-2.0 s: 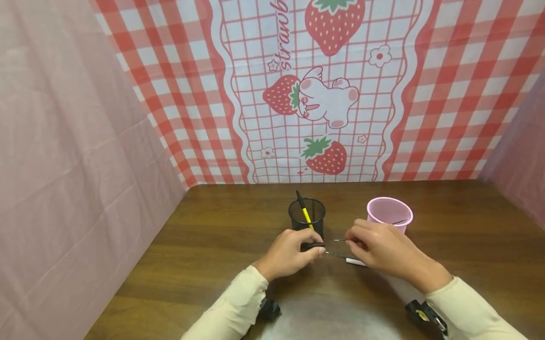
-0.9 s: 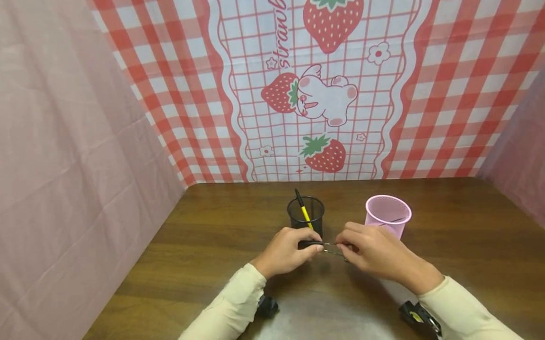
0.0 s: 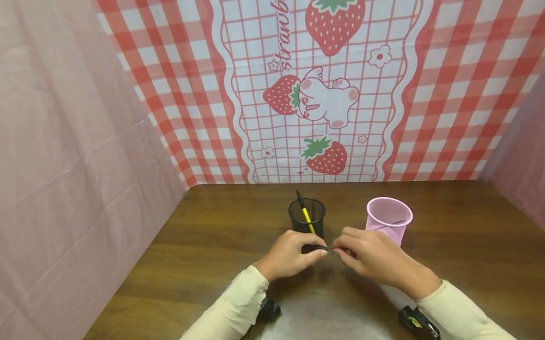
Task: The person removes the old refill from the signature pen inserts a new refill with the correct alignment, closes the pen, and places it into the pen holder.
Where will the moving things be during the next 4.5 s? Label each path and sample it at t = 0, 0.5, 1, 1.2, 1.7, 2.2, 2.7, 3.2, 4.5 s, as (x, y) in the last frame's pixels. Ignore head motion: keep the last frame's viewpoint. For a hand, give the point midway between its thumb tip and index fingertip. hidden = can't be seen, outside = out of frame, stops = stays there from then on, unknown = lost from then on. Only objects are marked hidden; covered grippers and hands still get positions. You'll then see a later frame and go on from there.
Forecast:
right hand: (338, 250) (335, 251) (332, 248) (331, 250) (336, 247) (348, 245) (350, 246) (347, 247) (342, 248)

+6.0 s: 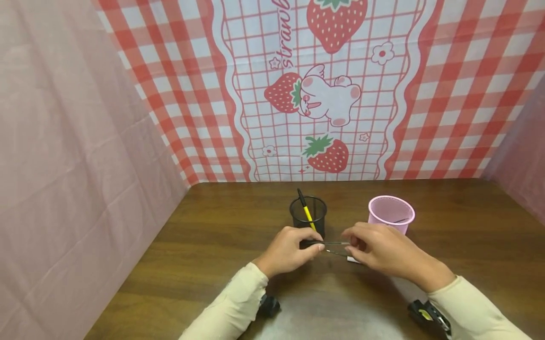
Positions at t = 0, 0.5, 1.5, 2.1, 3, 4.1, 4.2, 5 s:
white pen barrel with black end: (355, 261) (355, 261) (355, 261) (355, 261) (355, 261) (358, 258) (358, 257) (356, 246)
right hand: (349, 244) (356, 251) (367, 261) (372, 264) (369, 264) (369, 261) (368, 259) (366, 250)

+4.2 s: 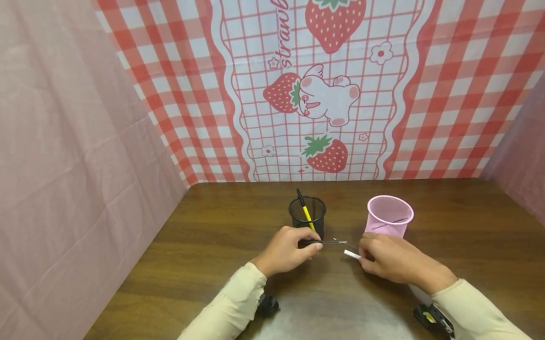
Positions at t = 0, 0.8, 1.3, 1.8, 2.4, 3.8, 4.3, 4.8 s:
white pen barrel with black end: (357, 257) (355, 246) (357, 243) (355, 242) (355, 242) (350, 242) (348, 243) (346, 243)
right hand: (367, 259) (365, 250) (365, 246) (363, 247) (362, 245) (356, 245) (353, 245) (350, 243)

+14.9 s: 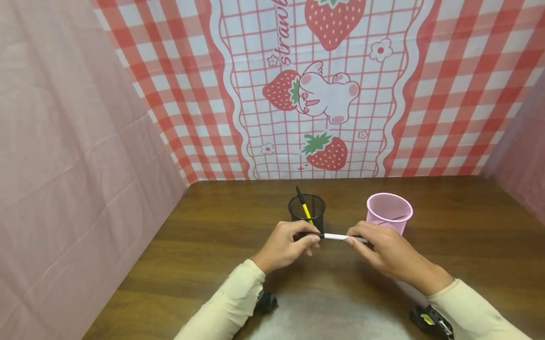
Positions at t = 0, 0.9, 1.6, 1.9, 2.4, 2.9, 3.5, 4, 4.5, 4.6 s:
black pen grip section: (309, 234) (311, 236) (311, 237) (312, 238) (310, 236) (308, 235) (309, 232) (310, 229) (303, 220) (298, 217)
white pen barrel with black end: (344, 237) (347, 240) (345, 241) (345, 242) (345, 238) (344, 237) (343, 236) (342, 240) (334, 234) (331, 232)
left hand: (325, 238) (326, 240) (327, 239) (328, 240) (324, 239) (323, 238) (323, 235) (322, 231) (314, 221) (310, 219)

